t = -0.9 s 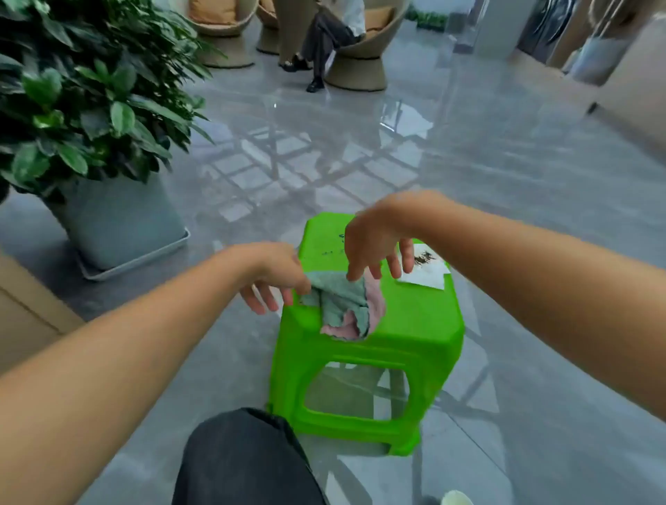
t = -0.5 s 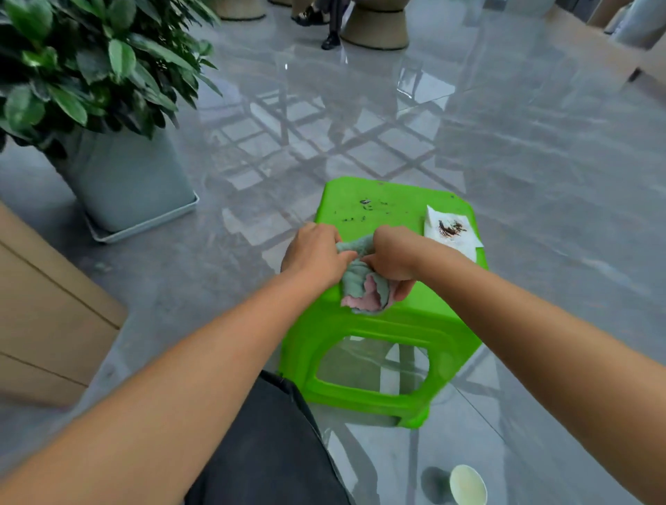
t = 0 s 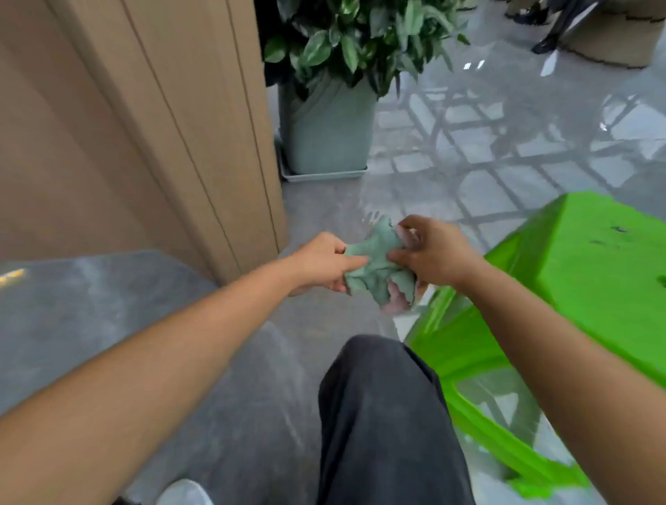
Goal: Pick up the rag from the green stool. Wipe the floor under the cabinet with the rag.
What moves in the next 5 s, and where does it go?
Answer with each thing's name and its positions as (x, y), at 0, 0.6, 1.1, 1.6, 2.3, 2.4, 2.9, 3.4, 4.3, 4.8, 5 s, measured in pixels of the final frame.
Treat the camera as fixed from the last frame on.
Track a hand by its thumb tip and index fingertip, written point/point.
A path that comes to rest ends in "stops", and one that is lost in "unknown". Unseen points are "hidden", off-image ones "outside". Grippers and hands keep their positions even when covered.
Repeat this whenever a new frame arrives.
green and pink rag: (381, 267) (265, 306) (270, 276) (283, 270) (240, 301) (263, 285) (233, 309) (197, 317) (260, 311) (229, 322) (186, 336)
left hand: (365, 261)/(361, 274) (258, 313)/(255, 310) (278, 339)/(284, 324) (222, 346)/(197, 325) (218, 339)/(198, 319) (195, 337)/(175, 319) (164, 332)/(142, 325) (157, 332)/(141, 327) (148, 338)/(140, 331) stops
right hand: (392, 254)/(398, 240) (281, 296)/(273, 290) (255, 292)/(262, 272) (276, 283)/(283, 265) (237, 309)/(245, 290) (259, 291)/(267, 272) (234, 323)/(239, 299) (181, 338)/(202, 316) (253, 330)/(265, 310) (220, 345)/(224, 323) (180, 359)/(182, 336)

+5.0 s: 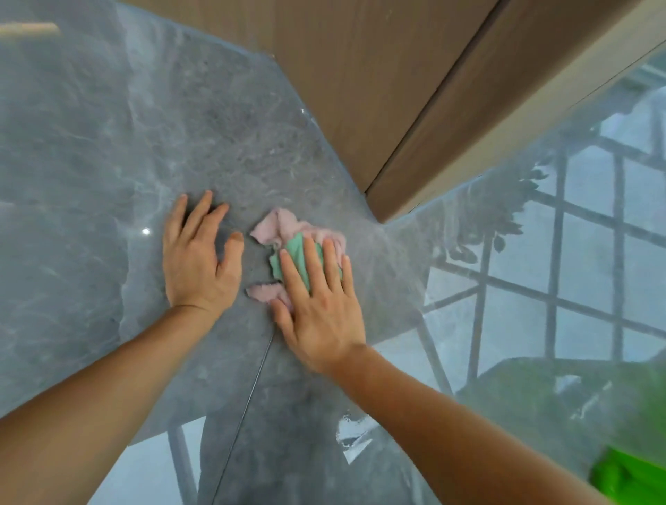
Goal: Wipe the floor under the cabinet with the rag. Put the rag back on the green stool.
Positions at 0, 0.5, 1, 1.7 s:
green and pink rag: (295, 255) (264, 224) outside hidden
left hand: (233, 230)/(222, 206) (238, 220)/(234, 218) (426, 442)/outside unknown
right hand: (277, 296)/(287, 253) (255, 277)/(254, 233) outside unknown

